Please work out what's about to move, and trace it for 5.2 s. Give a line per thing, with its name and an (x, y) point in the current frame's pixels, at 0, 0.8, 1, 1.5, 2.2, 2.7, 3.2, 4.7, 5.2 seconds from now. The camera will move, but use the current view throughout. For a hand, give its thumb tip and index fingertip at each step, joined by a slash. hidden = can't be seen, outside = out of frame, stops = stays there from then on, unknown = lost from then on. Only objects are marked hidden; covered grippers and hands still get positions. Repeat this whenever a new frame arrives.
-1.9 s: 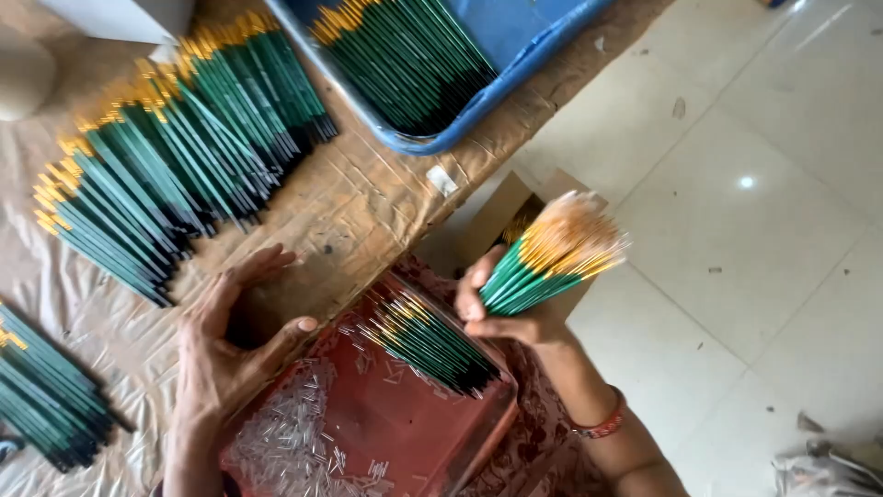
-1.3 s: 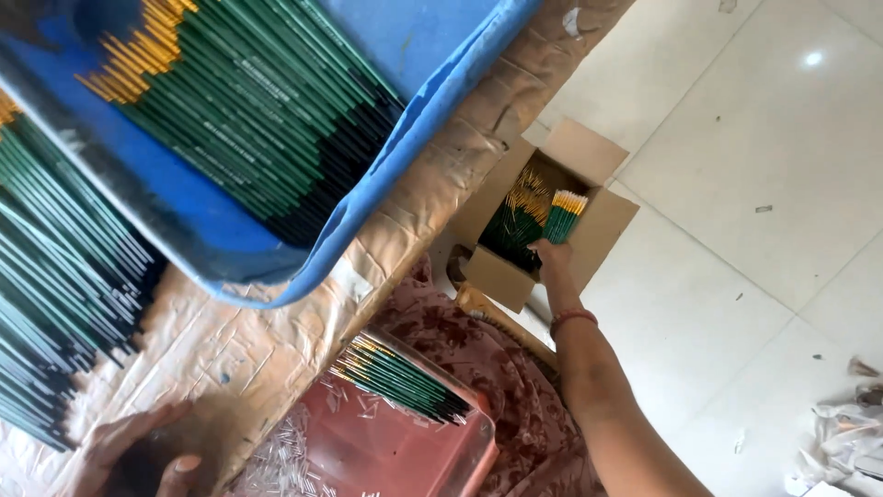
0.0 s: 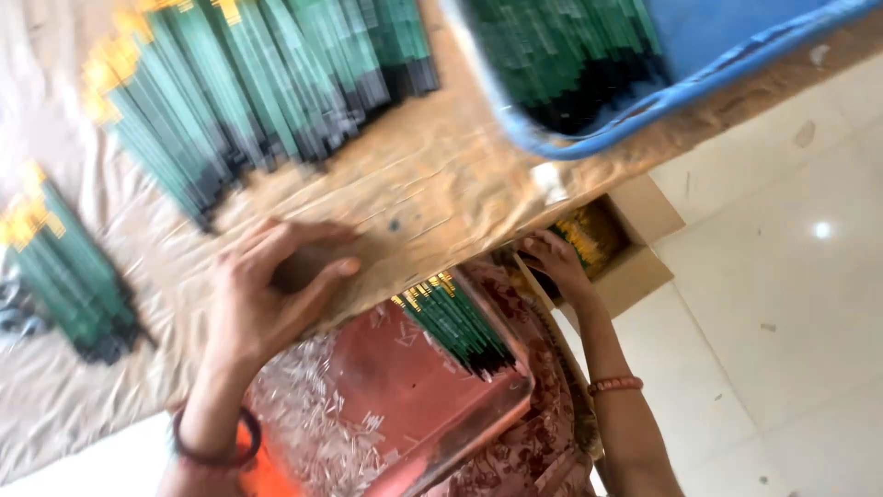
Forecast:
bundle of green paintbrushes with yellow tips: (579, 48) (579, 48) (579, 48) (579, 48) outside outside outside (104, 411) (434, 401)
left hand: (353, 265)/(342, 232) (324, 282)/(302, 236) (312, 284)/(294, 246) (311, 296)/(298, 256) (303, 303)/(292, 263) (299, 303)/(290, 265) (288, 303)/(287, 271) outside/(460, 473) (432, 359)/(437, 332)
right hand: (529, 242)/(523, 234) (487, 334)/(483, 274) (551, 161)/(549, 99) outside outside outside outside (277, 252)/(275, 260) (416, 402)/(422, 393)

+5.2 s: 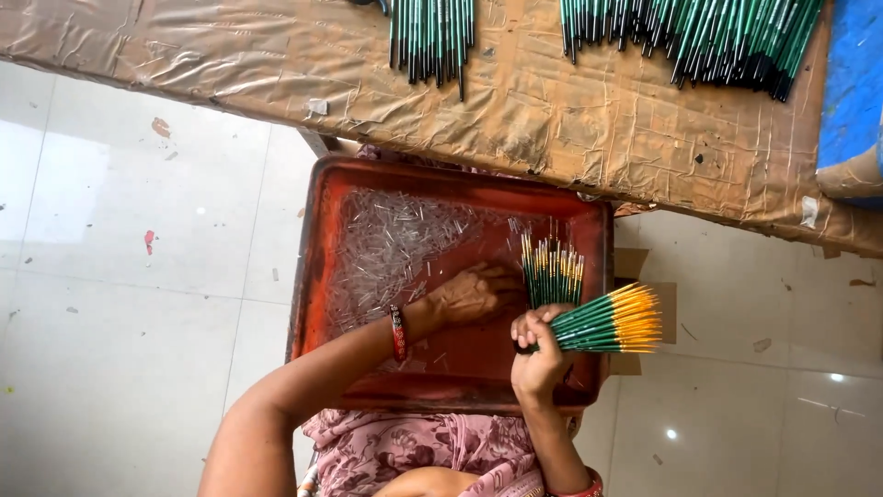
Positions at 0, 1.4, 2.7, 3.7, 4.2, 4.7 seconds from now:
bundle of green paintbrushes with yellow tips: (596, 324) (520, 313) (504, 292) (498, 274) (500, 274) (506, 272)
left hand: (502, 309)/(522, 296) (398, 300)/(408, 279) (508, 362)/(501, 353) (539, 330)/(536, 309) (532, 325)/(525, 312) (534, 335)/(537, 314)
right hand: (532, 319)/(549, 317) (490, 368)/(490, 355) (480, 331)/(478, 333) (470, 327)/(490, 297) (465, 325)/(489, 298) (478, 318)/(514, 290)

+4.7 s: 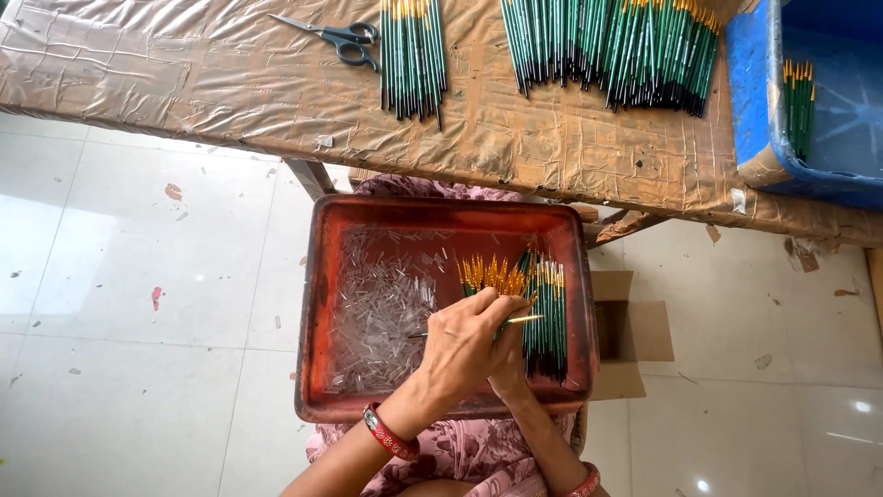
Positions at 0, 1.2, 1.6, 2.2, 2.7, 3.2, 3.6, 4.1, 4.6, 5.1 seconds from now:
bundle of green paintbrushes with yellow tips: (497, 287) (509, 315) (507, 323) (516, 314) (517, 313) (518, 315) (518, 320) (602, 280) (727, 12) (726, 28)
few thin green paintbrushes: (483, 326) (405, 290) (416, 280) (425, 323) (434, 319) (438, 318) (448, 310) (526, 236) hidden hidden
left hand: (520, 324)/(521, 305) (371, 252)/(394, 262) (406, 247)/(433, 255) (412, 275)/(438, 294) (459, 294)/(461, 294) (457, 293)/(465, 292) (419, 258)/(458, 277) (423, 261)/(467, 257) (480, 367)/(478, 352) (483, 367)/(483, 353)
right hand: (475, 332)/(506, 303) (473, 353)/(473, 332) (479, 365)/(471, 345) (485, 357)/(480, 336) (481, 355)/(481, 335) (479, 351)/(484, 336) (475, 345)/(482, 345) (540, 292)/(555, 294) (672, 61)/(688, 53) (660, 75)/(684, 60)

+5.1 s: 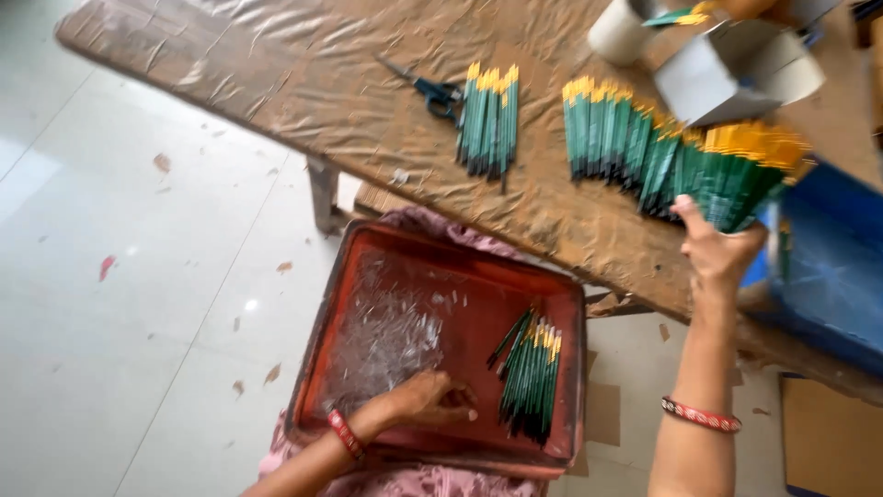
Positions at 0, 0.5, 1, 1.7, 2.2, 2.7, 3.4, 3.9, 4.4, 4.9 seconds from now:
bundle of green paintbrushes with yellow tips: (738, 179) (512, 351) (517, 353) (544, 363) (577, 364) (558, 390) (564, 409) (569, 387) (567, 402) (539, 377)
single green paintbrush: hidden hidden hidden hidden hidden (519, 374) (518, 384) (494, 380) (501, 391) (501, 391)
single green paintbrush: hidden hidden hidden hidden hidden hidden hidden hidden (522, 382) (475, 375)
left hand: (472, 416)/(470, 401) (433, 439)/(430, 432) (407, 314)/(398, 320) (423, 326)/(416, 332) (452, 337)/(453, 333) (504, 333)/(512, 328) (519, 336)/(526, 333) (501, 346)/(501, 338) (516, 320)/(531, 320) (484, 335)/(482, 320)
right hand: (682, 198)/(701, 192) (479, 363)/(482, 371) (482, 356)/(486, 363) (510, 361)/(512, 370) (544, 357)/(549, 363) (516, 396)/(521, 387) (512, 406)/(518, 401) (524, 387)/(524, 379) (514, 405)/(520, 395) (515, 380)/(513, 386)

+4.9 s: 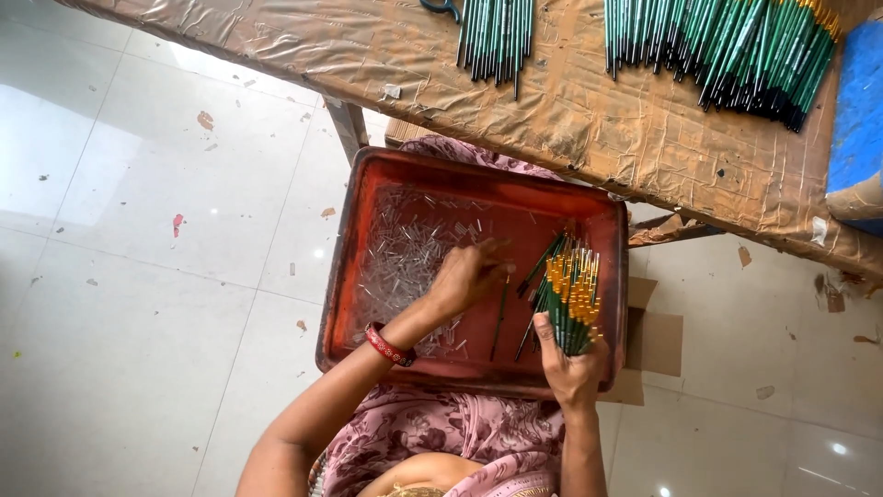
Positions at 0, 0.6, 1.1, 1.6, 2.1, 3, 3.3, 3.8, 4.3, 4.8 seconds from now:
bundle of green paintbrushes with yellow tips: (571, 315) (601, 337) (563, 322) (600, 326) (597, 333) (540, 309) (543, 308) (589, 311) (613, 311) (603, 349)
single green paintbrush: (499, 315) (523, 322) (523, 322) (523, 322) hidden hidden hidden hidden hidden hidden
left hand: (510, 272)/(508, 256) (529, 253)/(546, 252) (522, 261)/(521, 255) (529, 263)/(538, 263) (533, 265)/(542, 268) (459, 219)/(453, 213) (472, 246)/(454, 236) (475, 249)/(482, 233) (460, 248)/(481, 246) (530, 261)/(549, 258)
right hand: (543, 319)/(543, 325) (542, 339)/(544, 334) (535, 321)/(541, 320) (548, 328)/(553, 328) (541, 336)/(549, 328) (508, 326)/(505, 328) (512, 324)/(508, 329) (555, 314)/(552, 313) (570, 316)/(567, 316) (541, 344)/(546, 339)

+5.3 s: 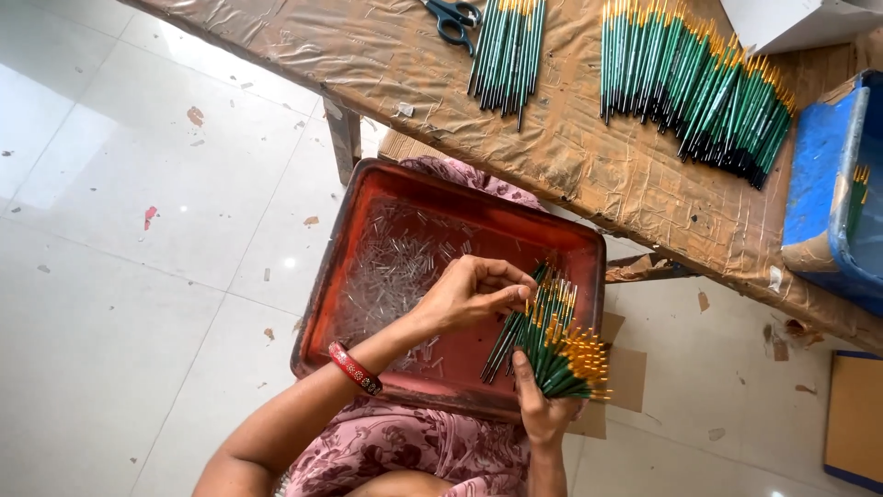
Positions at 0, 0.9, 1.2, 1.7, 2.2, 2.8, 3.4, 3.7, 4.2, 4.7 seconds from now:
bundle of green paintbrushes with yellow tips: (566, 369) (592, 373) (544, 351) (590, 356) (586, 355) (555, 329) (536, 330) (542, 327) (582, 333) (586, 365)
single green paintbrush: hidden hidden hidden hidden hidden (508, 306) (492, 296) (492, 296) (492, 296) hidden
left hand: (524, 289)/(530, 285) (526, 282)/(543, 285) (521, 286)/(526, 270) (530, 289)/(541, 289) (534, 292)/(537, 294) (478, 388)/(467, 370) (446, 266)/(448, 268) (455, 284)/(453, 282) (459, 294)/(467, 289) (530, 278)/(542, 279)
right hand: (523, 352)/(529, 353) (529, 363)/(539, 361) (523, 347)/(532, 347) (538, 353)/(540, 346) (531, 351)/(533, 347) (522, 337)/(521, 343) (503, 342)/(497, 345) (510, 335)/(503, 338) (547, 331)/(551, 318) (528, 358)/(531, 351)

